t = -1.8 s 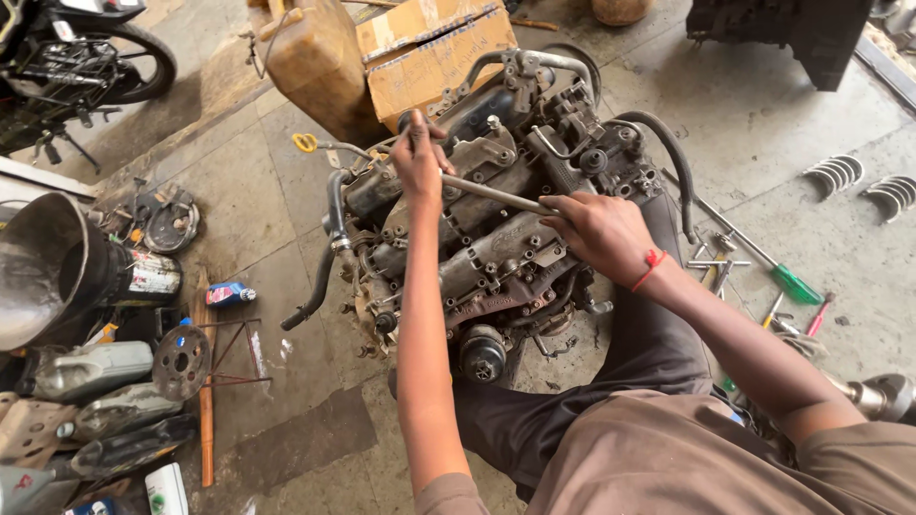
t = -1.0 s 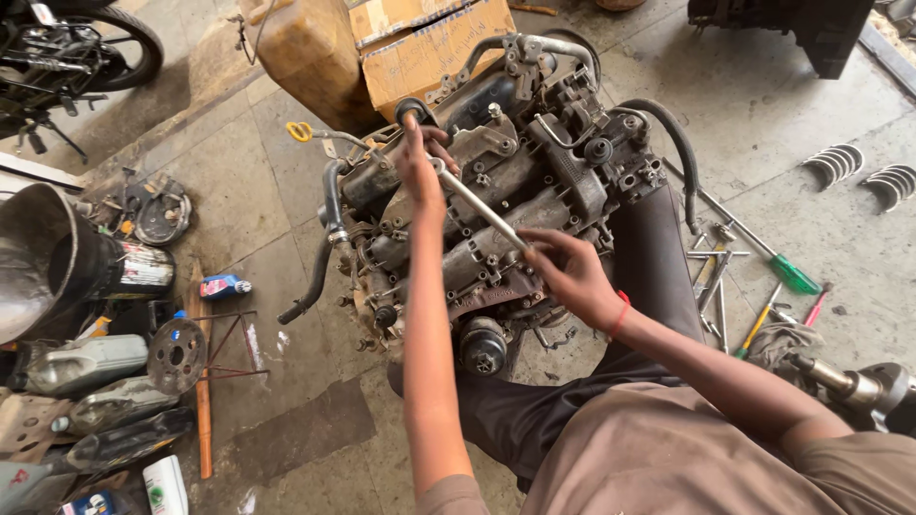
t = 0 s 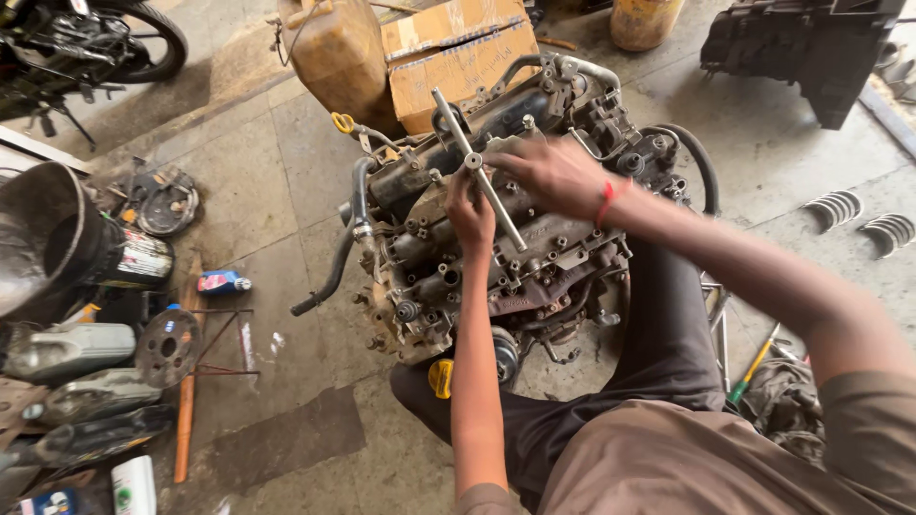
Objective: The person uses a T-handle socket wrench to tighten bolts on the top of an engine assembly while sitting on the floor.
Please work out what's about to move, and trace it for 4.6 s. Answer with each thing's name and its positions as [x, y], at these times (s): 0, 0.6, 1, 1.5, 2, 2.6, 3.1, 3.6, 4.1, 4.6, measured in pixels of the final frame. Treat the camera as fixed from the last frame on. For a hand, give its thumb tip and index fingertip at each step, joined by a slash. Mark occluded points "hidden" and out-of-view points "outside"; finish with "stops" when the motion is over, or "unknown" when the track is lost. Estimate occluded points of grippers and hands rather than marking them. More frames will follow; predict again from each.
left hand: [481, 175]/[481, 166] [485, 174]/[477, 171] [483, 175]/[473, 172] [479, 176]/[470, 169] [462, 176]/[462, 169] [477, 179]/[470, 166] [483, 181]/[470, 172] [481, 182]/[470, 169] [476, 183]/[470, 175] [486, 182]/[473, 172]
right hand: [505, 195]/[491, 162] [476, 181]/[486, 151] [493, 128]/[481, 118] [458, 137]/[459, 119] [467, 172]/[484, 158] [473, 173]/[489, 156] [478, 176]/[484, 163] [465, 157]/[463, 142] [474, 161]/[448, 142] [471, 154]/[461, 147]

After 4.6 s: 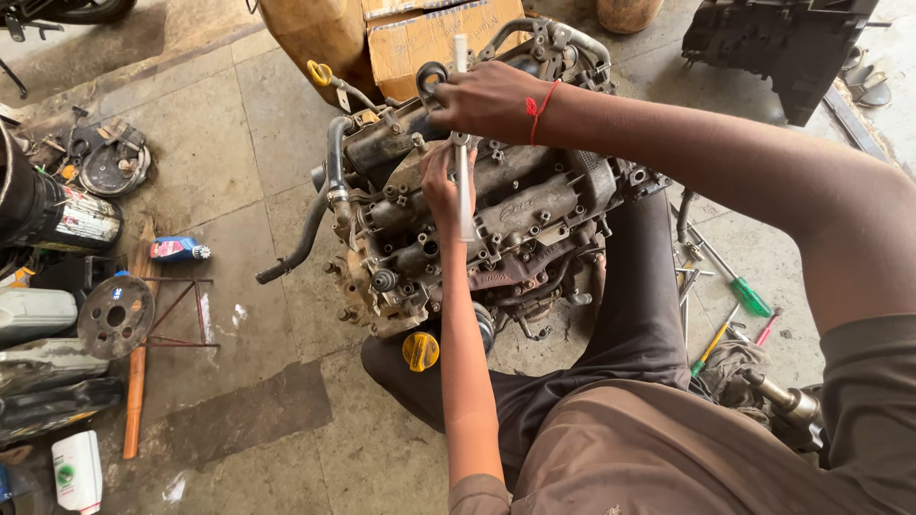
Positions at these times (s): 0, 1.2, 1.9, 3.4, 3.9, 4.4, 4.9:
metal T-handle socket wrench: [462, 143] [462, 144] [458, 136] [437, 122] [452, 140] [483, 142] [506, 155]
left hand: [471, 151]/[457, 140] [469, 152]/[455, 141] [467, 153]/[455, 140] [476, 150]/[461, 139] [401, 105]/[406, 108] [453, 122]/[437, 115] [452, 112]/[436, 105]
right hand: [459, 119]/[449, 111] [473, 127]/[448, 125] [468, 93]/[482, 92] [439, 128]/[470, 127] [493, 155]/[499, 163] [539, 156]/[562, 153] [569, 182]/[581, 179]

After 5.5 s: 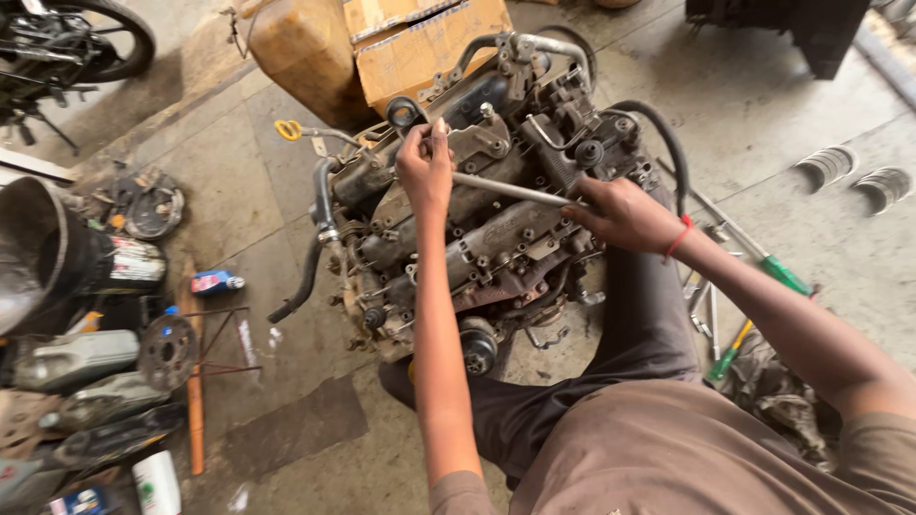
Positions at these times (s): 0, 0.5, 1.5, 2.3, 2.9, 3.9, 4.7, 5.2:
metal T-handle socket wrench: [498, 187] [476, 217] [449, 231] [449, 229] [449, 219] [449, 223] [438, 152] [427, 99]
left hand: [439, 125]/[445, 134] [452, 124]/[457, 145] [445, 107]/[451, 133] [445, 109]/[447, 137] [406, 132]/[452, 162] [427, 148]/[451, 150] [441, 150]/[460, 157] [434, 144]/[451, 144]
right hand: [567, 209]/[577, 202] [488, 266]/[516, 282] [456, 292]/[445, 281] [457, 292]/[443, 278] [461, 281]/[451, 284] [455, 287]/[455, 295] [452, 141]/[409, 118] [432, 43]/[420, 44]

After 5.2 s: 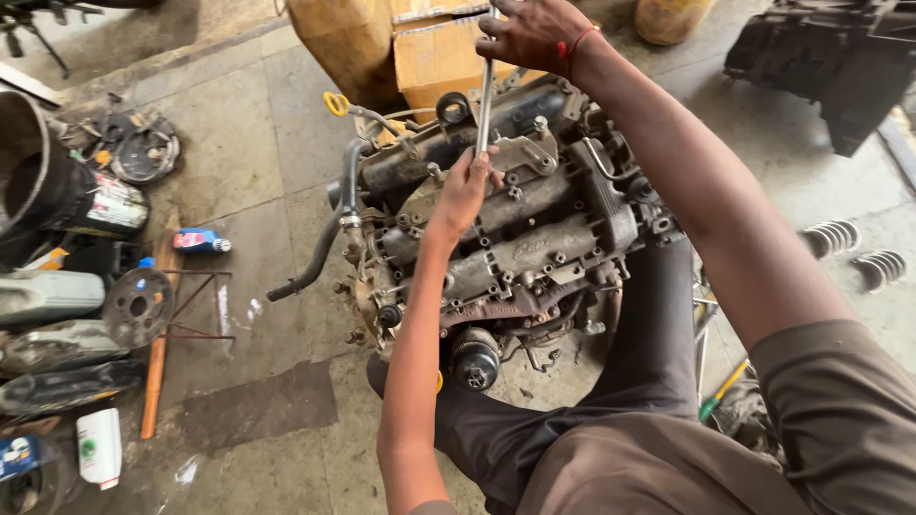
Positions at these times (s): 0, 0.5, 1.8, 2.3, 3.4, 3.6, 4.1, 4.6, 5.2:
metal T-handle socket wrench: [485, 100] [486, 98] [528, 138] [530, 134] [526, 129] [522, 132] [521, 135] [516, 130] [508, 144]
left hand: [487, 150]/[500, 152] [482, 144]/[478, 159] [483, 162]/[472, 169] [512, 165]/[488, 164] [495, 165]/[480, 165] [496, 167]/[482, 165] [500, 168]/[480, 164] [508, 163]/[483, 157] [500, 162]/[488, 156]
right hand: [502, 43]/[488, 40] [473, 71]/[502, 48] [574, 116]/[583, 101] [574, 101]/[581, 87] [564, 115]/[569, 100] [558, 113]/[564, 105] [556, 127]/[560, 120] [552, 120]/[551, 97] [537, 134]/[538, 119]

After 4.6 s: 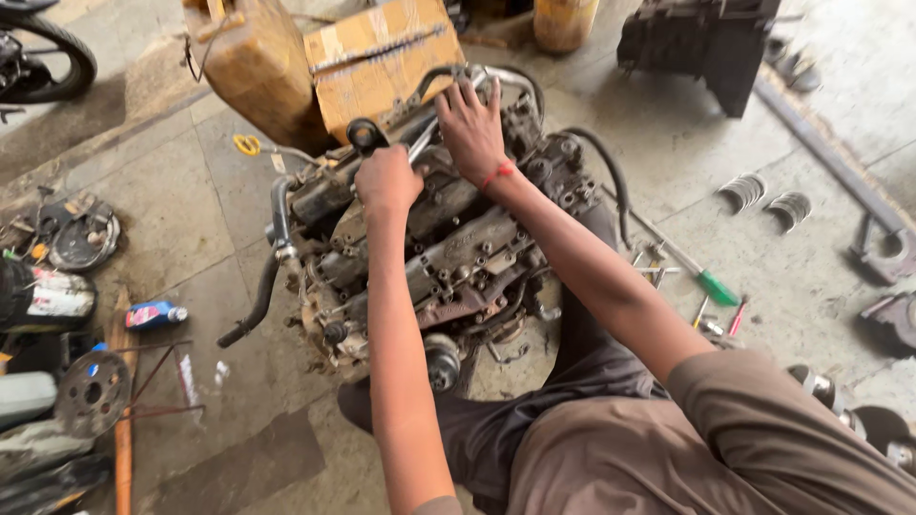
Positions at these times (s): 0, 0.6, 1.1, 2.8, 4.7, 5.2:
metal T-handle socket wrench: [424, 139] [420, 152] [428, 148] [439, 146] [429, 133] [480, 106]
left hand: [423, 169]/[400, 168] [416, 169]/[404, 166] [398, 163]/[396, 171] [404, 152]/[404, 156] [403, 168]/[386, 173] [460, 152]/[438, 147]
right hand: [453, 124]/[447, 105] [442, 139]/[439, 125] [453, 118]/[461, 118] unknown

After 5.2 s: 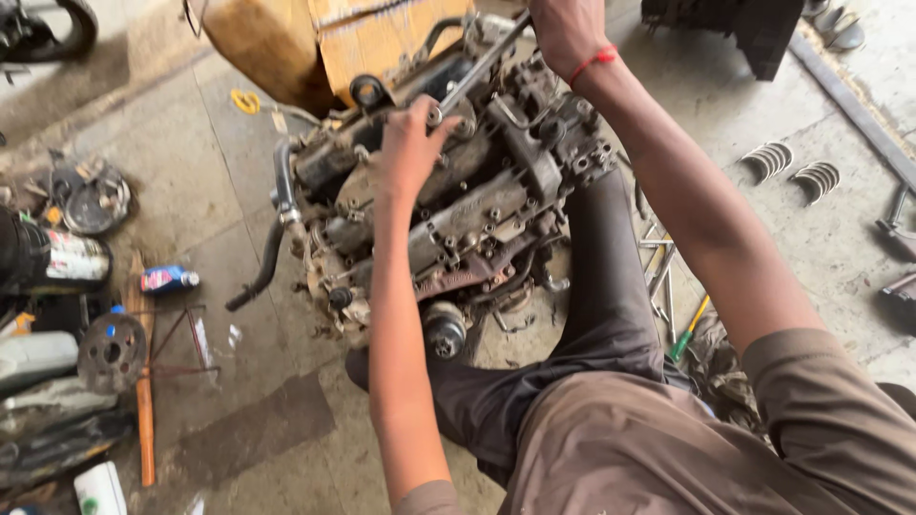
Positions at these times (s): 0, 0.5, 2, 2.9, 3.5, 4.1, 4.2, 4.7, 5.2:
metal T-handle socket wrench: [479, 69] [505, 59] [501, 144] [461, 99] [463, 107] [460, 67] [477, 81] [505, 93] [451, 101]
left hand: [457, 118]/[435, 113] [474, 108]/[450, 100] [459, 117]/[477, 81] [465, 108]/[436, 69] [470, 116]/[456, 98] [469, 108]/[460, 107] [472, 108]/[459, 106] [473, 108]/[460, 116] [473, 109]/[460, 114]
right hand: [544, 11]/[548, 15] [565, 15]/[564, 19] [539, 191]/[528, 190] [504, 161]/[494, 149] [452, 79]/[430, 74] [475, 18]/[465, 11] [525, 25]/[520, 13] [601, 88]/[594, 70] [540, 88]/[518, 70]

